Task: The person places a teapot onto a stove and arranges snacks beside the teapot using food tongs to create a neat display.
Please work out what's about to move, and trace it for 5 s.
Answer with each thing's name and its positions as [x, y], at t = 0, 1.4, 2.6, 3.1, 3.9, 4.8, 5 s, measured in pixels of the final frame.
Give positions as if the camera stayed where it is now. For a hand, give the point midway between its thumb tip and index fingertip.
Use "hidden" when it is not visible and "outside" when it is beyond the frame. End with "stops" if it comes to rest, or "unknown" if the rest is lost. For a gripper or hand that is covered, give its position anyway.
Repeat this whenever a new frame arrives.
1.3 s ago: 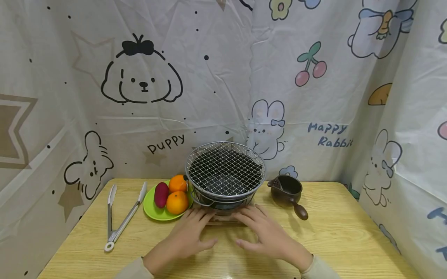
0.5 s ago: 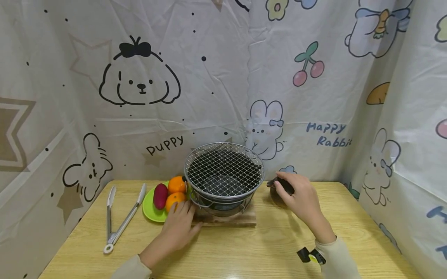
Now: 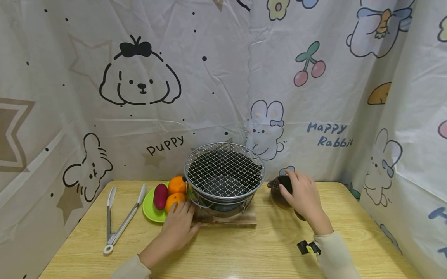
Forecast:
right hand: [281, 176] [290, 193] [294, 193] [295, 199] [298, 203] stops

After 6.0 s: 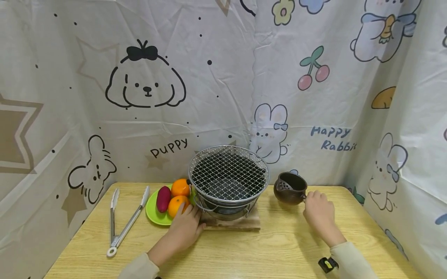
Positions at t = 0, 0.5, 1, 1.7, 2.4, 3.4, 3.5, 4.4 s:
brown clay teapot with side handle: [291, 189] [293, 180] [293, 171] [289, 159] [276, 149] [252, 140] [251, 139] [243, 132]
right hand: [306, 201] [311, 193] [312, 185] [308, 168] [297, 157] [274, 148] [274, 147] [265, 139]

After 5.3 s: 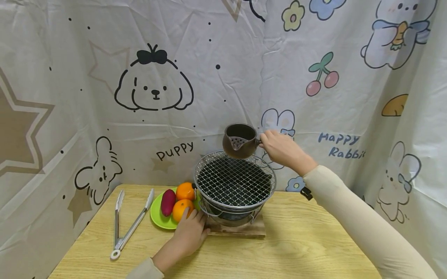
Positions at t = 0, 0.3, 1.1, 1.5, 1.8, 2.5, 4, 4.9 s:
brown clay teapot with side handle: [240, 142] [240, 143] [238, 149] stops
right hand: [262, 145] [261, 146] [258, 150] stops

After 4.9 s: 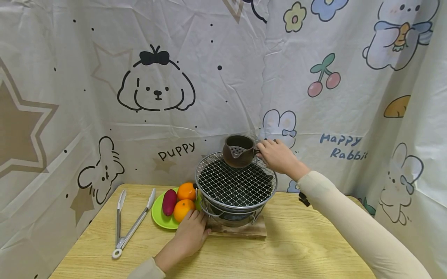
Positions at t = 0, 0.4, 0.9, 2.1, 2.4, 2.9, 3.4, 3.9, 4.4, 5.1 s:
right hand: [258, 153] [256, 150] [258, 149] [281, 173] [277, 184] [269, 199] [261, 207] [258, 210] stops

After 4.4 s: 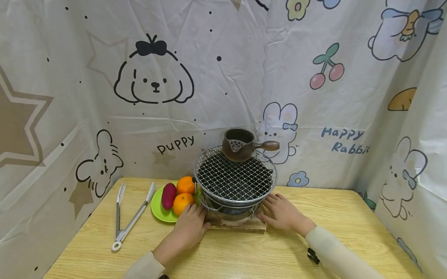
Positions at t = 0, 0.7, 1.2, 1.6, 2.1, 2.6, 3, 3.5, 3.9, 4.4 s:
left hand: [207, 214] [201, 208] [193, 199] [177, 189] [155, 188] [146, 191] [143, 197] [139, 206] [135, 204] [133, 208]

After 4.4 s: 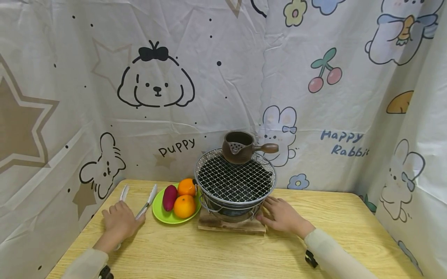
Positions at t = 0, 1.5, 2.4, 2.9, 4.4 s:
metal food tongs with white tips: [134, 215] [129, 205] [124, 196] [126, 191] [144, 182]
left hand: [134, 210] [131, 203] [129, 194] [135, 188] [156, 179]

